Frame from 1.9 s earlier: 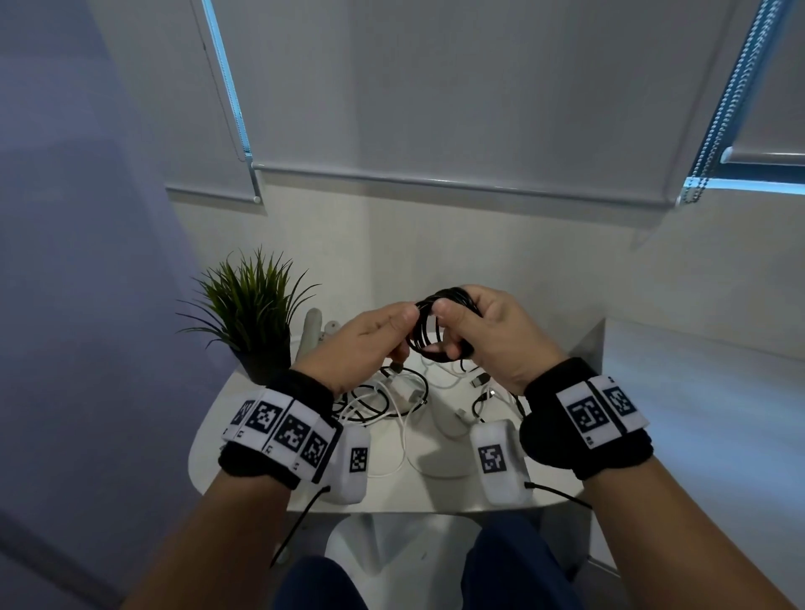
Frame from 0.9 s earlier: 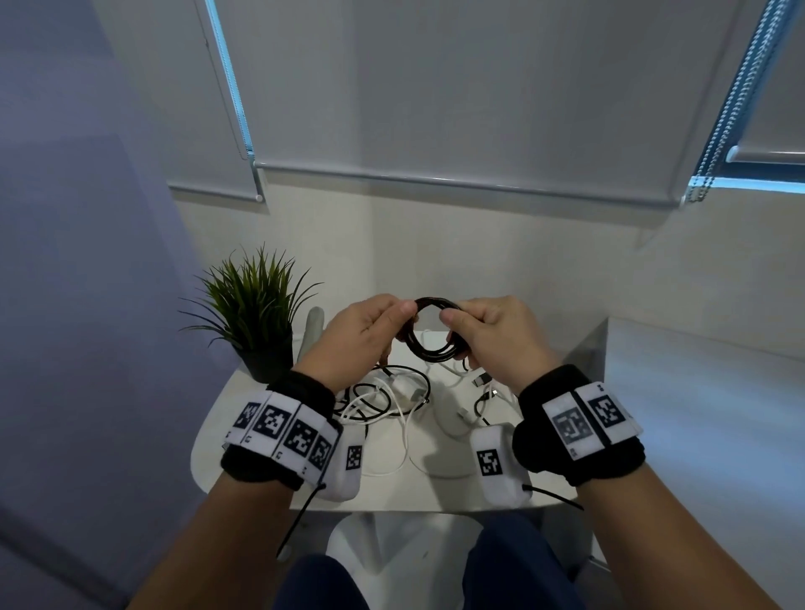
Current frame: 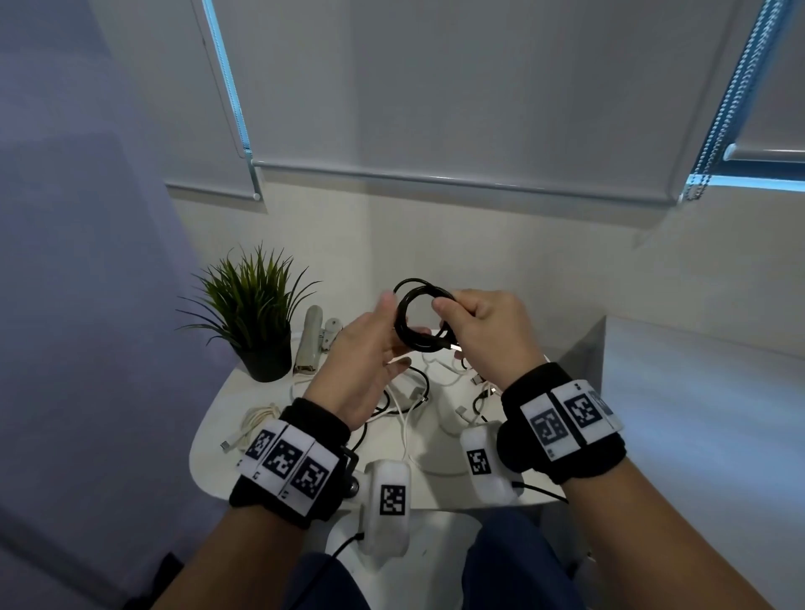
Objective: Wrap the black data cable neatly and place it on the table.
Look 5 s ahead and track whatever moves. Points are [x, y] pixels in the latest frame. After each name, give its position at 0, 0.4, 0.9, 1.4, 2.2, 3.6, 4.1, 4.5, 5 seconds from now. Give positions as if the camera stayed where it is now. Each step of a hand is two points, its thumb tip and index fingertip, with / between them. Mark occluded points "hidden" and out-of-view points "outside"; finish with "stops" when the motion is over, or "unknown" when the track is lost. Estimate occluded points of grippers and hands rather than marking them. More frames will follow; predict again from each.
black data cable: [425, 317] [420, 323] [435, 322] [430, 327] [422, 306] [406, 312] [398, 317] [396, 323] [394, 327]
left hand: [396, 296]/[413, 318] [421, 324]/[429, 331] [439, 360]/[426, 357] [380, 318]/[385, 322] [407, 330]/[409, 315] [393, 322]/[394, 309] [387, 330]/[381, 313] [384, 334]/[380, 315] [386, 340]/[376, 321]
right hand: [437, 296]/[441, 323] [430, 306]/[422, 320] [442, 297]/[443, 310] [444, 308]/[438, 324] [440, 283]/[435, 310] [427, 312]/[435, 299] [399, 338]/[397, 338] [407, 327]/[403, 335] [402, 332]/[396, 337]

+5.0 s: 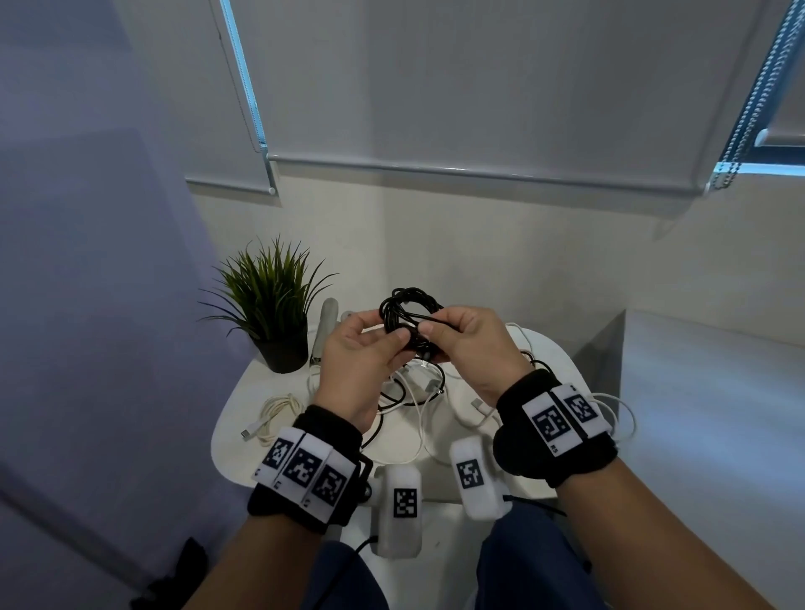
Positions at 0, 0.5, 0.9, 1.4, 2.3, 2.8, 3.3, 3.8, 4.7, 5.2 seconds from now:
black data cable: [411, 319] [406, 318] [409, 308] [409, 315] [401, 329] [385, 320] [351, 344] [315, 359] [296, 367] [296, 374]
left hand: [403, 332]/[393, 313] [397, 331]/[400, 317] [396, 324]/[401, 310] [391, 312]/[409, 323] [392, 315]/[404, 331] [380, 312]/[379, 311] [350, 353]/[347, 323] [326, 374]/[304, 336] [303, 369]/[284, 350] [292, 369]/[290, 357]
right hand: [419, 324]/[413, 329] [420, 323]/[410, 326] [417, 318]/[405, 315] [404, 316]/[382, 318] [407, 334]/[400, 335] [402, 338]/[386, 330] [365, 344]/[368, 329] [324, 345]/[317, 337] [303, 364]/[307, 346] [307, 369]/[306, 357]

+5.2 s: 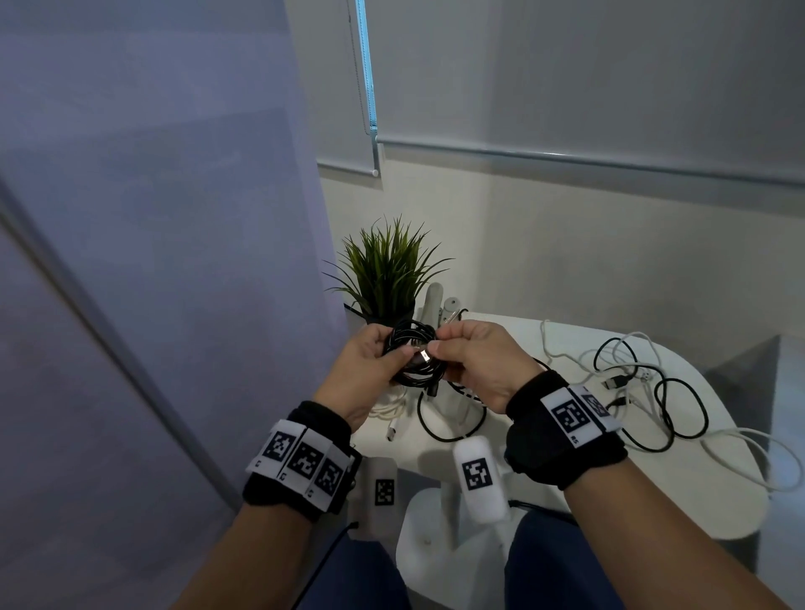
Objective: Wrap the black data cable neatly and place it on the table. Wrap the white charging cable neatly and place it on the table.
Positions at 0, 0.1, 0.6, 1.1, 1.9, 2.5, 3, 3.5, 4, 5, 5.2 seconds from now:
black data cable: [415, 353] [416, 355] [426, 351] [394, 363] [400, 369] [396, 370] [412, 367] stops
white charging cable: [455, 407] [455, 407] [455, 407] [455, 407] [455, 407] [455, 407] [455, 407] [542, 394] [533, 387] [516, 368] [541, 365]
left hand: [412, 348]/[411, 335] [417, 356]/[412, 338] [386, 336]/[394, 349] [378, 420]/[386, 414] [366, 402]/[364, 402] [380, 403]/[382, 397] [459, 383]/[456, 383] [500, 392]/[501, 390] [499, 333]/[510, 325] [494, 332]/[514, 331] [494, 348]/[509, 353]
right hand: [427, 350]/[429, 338] [427, 351]/[432, 338] [438, 347]/[443, 336] [412, 363]/[411, 352] [418, 362]/[417, 359] [409, 374]/[402, 372] [514, 344]/[511, 351] [561, 404]/[553, 408] [551, 390]/[558, 388] [536, 344]/[532, 355] [550, 332]/[538, 333]

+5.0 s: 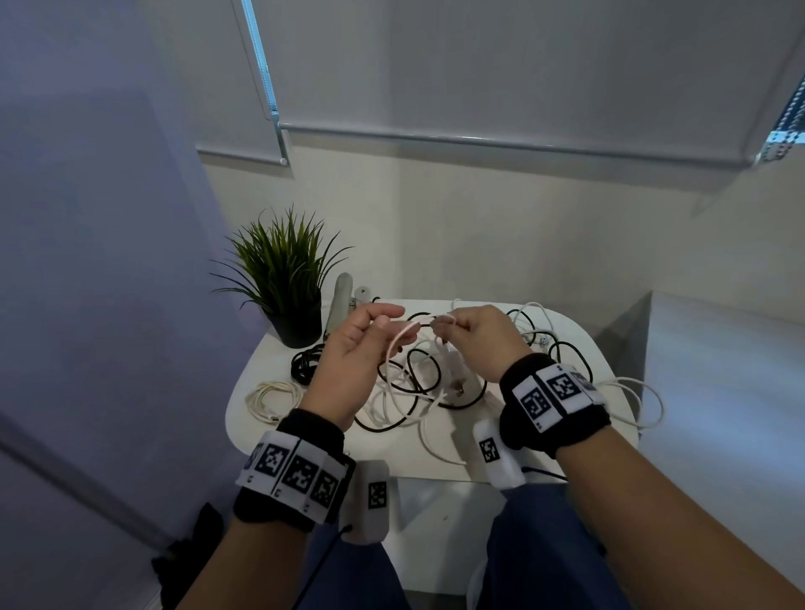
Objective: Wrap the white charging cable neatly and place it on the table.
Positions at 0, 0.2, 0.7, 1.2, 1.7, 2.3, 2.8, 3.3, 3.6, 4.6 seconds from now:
white charging cable: [402, 352] [430, 346] [459, 295] [409, 341] [435, 340] [434, 325] [439, 321] [460, 330] [451, 317] [460, 341]
left hand: [386, 318]/[405, 315] [395, 334]/[409, 337] [420, 325]/[425, 323] [392, 305]/[388, 294] [378, 313]/[373, 309] [371, 311]/[373, 312] [378, 311]/[391, 318] [426, 331]/[426, 333] [388, 306]/[389, 324] [449, 358]/[450, 363]
right hand: [435, 325]/[434, 336] [447, 312]/[438, 314] [448, 286]/[439, 281] [444, 362]/[449, 361] [477, 332]/[476, 331] [470, 330]/[468, 338] [482, 304]/[479, 313] [478, 297]/[475, 303] [479, 306]/[479, 314] [482, 292]/[482, 288]

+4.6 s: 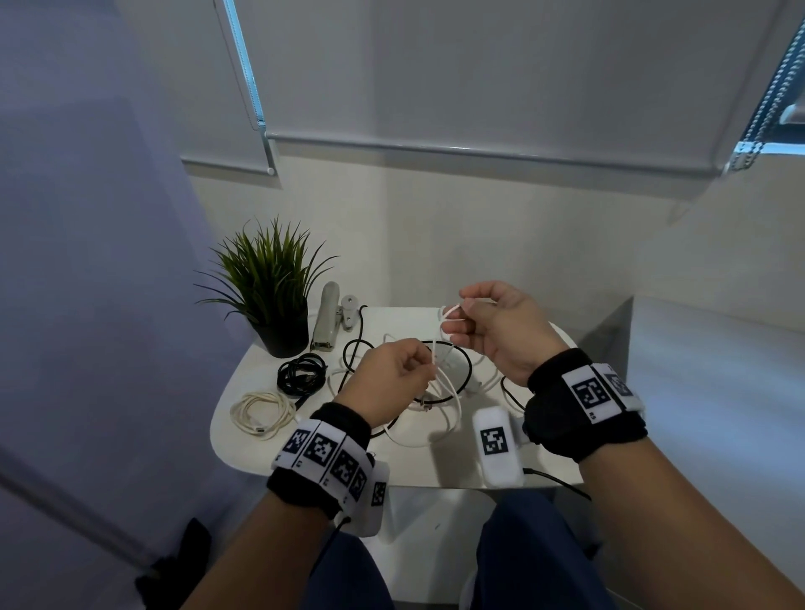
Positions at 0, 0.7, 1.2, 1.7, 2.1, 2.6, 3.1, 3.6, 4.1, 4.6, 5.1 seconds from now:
white charging cable: [438, 350] [410, 338] [412, 338] [416, 307] [410, 281] [401, 287] [386, 241] [412, 267] [420, 303] [387, 274] [347, 256]
left hand: [434, 366]/[434, 370] [388, 327]/[393, 334] [395, 312]/[404, 315] [399, 366]/[406, 363] [371, 283]/[380, 304] [364, 262]/[395, 286] [353, 206]/[398, 239] [359, 261]/[387, 272] [414, 334]/[413, 306] [399, 288]/[409, 305] [362, 265]/[383, 271]
right hand: [465, 300]/[464, 296] [473, 372]/[461, 372] [433, 351]/[433, 357] [478, 298]/[473, 305] [463, 345]/[444, 340] [396, 356]/[396, 326] [409, 359]/[404, 334] [457, 272]/[449, 268] [458, 272]/[450, 273] [458, 313]/[454, 316] [474, 356]/[472, 351]

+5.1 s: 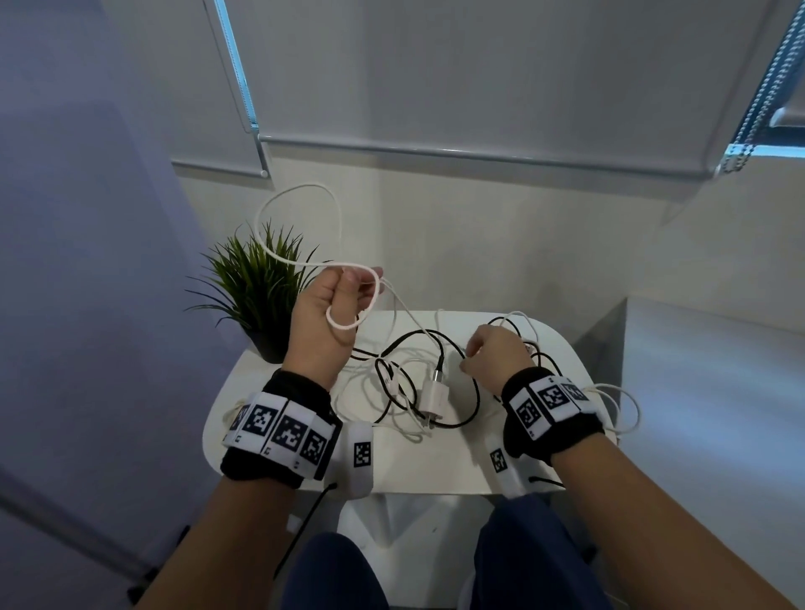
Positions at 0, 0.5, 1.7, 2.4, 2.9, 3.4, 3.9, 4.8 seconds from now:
white charging cable: [340, 262] [352, 257] [373, 281] [397, 287] [420, 283] [404, 254] [475, 297] [455, 264]
left hand: [355, 271]/[377, 276] [355, 258]/[381, 274] [368, 280]/[380, 296] [379, 357]/[380, 377] [408, 296]/[405, 275] [365, 270]/[371, 264] [441, 338]/[456, 335] [419, 299]/[429, 285]
right hand: [470, 360]/[467, 355] [428, 320]/[421, 332] [426, 279]/[417, 290] [457, 257]/[444, 266] [452, 278]/[455, 286] [457, 259]/[457, 289] [509, 227]/[486, 215] [496, 232]/[479, 260]

